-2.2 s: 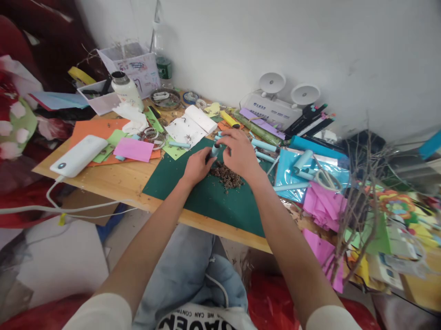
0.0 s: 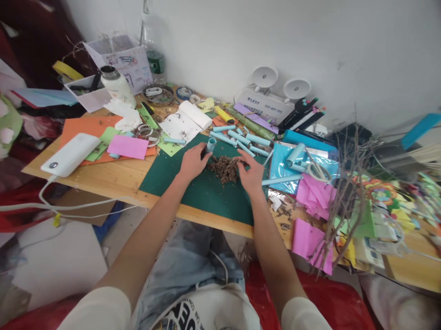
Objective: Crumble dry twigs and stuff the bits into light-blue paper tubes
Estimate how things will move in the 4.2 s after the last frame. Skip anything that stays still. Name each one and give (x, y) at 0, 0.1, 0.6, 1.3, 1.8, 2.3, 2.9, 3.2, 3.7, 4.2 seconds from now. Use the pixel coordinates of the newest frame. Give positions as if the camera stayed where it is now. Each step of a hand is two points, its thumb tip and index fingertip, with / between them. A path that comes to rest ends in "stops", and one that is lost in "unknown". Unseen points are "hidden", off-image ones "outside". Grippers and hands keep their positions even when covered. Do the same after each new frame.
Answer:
right hand: (239, 162)/(235, 155) (238, 162)/(234, 158) (237, 166)/(235, 160) (237, 163)/(238, 158) (241, 160)/(240, 159) (222, 135)/(220, 135) (213, 148)/(210, 145) (220, 141)/(212, 142) (215, 141)/(212, 142) (219, 142)/(212, 141)

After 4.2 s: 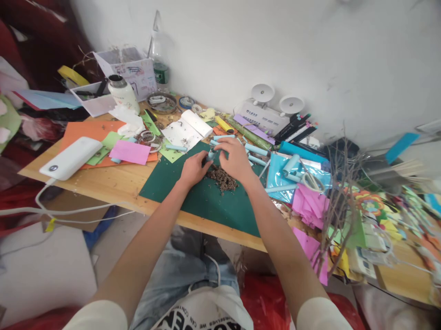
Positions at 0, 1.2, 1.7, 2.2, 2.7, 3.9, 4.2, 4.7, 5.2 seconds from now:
right hand: (221, 150)/(214, 148) (227, 174)/(231, 170) (233, 165)/(229, 165) (237, 167)/(237, 169) (238, 168)/(232, 166) (242, 173)/(235, 167) (232, 168)/(227, 168) (237, 150)/(236, 150) (218, 144)/(218, 143)

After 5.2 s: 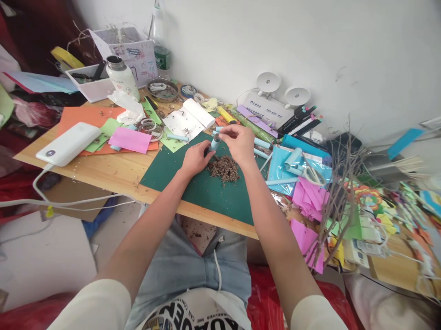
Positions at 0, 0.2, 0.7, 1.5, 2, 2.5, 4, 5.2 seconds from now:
right hand: (220, 134)/(220, 133) (220, 136)/(220, 136) (228, 138)/(219, 140) (226, 167)/(221, 165) (235, 166)/(228, 164) (236, 161)/(232, 158) (233, 160)/(231, 162) (228, 166)/(226, 163)

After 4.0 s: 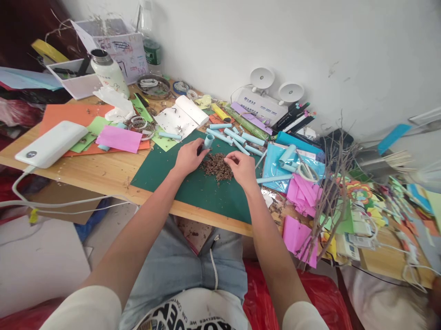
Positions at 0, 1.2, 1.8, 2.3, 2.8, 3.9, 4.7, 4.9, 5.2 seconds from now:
right hand: (227, 158)/(225, 160) (222, 164)/(220, 162) (232, 154)/(229, 157) (219, 134)/(215, 137) (217, 133)/(210, 137) (230, 162)/(225, 156) (230, 163)/(225, 163) (229, 162)/(224, 161) (229, 162)/(223, 158)

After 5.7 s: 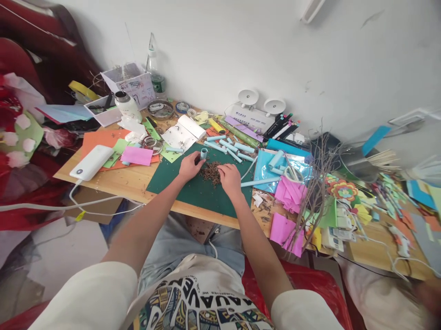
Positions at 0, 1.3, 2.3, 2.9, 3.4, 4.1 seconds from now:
right hand: (220, 169)/(215, 168) (221, 158)/(221, 156) (211, 155)/(203, 153) (226, 162)/(223, 155) (225, 175)/(220, 171) (225, 173)/(221, 171)

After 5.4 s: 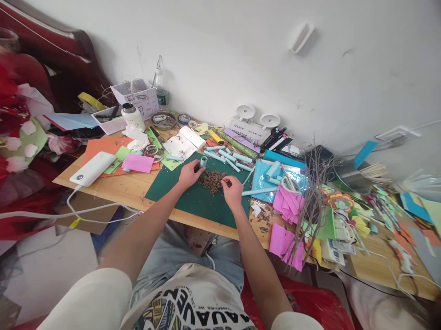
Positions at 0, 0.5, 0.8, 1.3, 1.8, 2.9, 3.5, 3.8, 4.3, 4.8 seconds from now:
right hand: (224, 181)/(222, 180) (225, 180)/(220, 177) (222, 184)/(220, 183) (225, 181)/(223, 183) (222, 174)/(221, 178) (226, 180)/(220, 178) (223, 174)/(220, 173) (214, 156)/(213, 155) (204, 158)/(204, 161) (215, 161)/(211, 160)

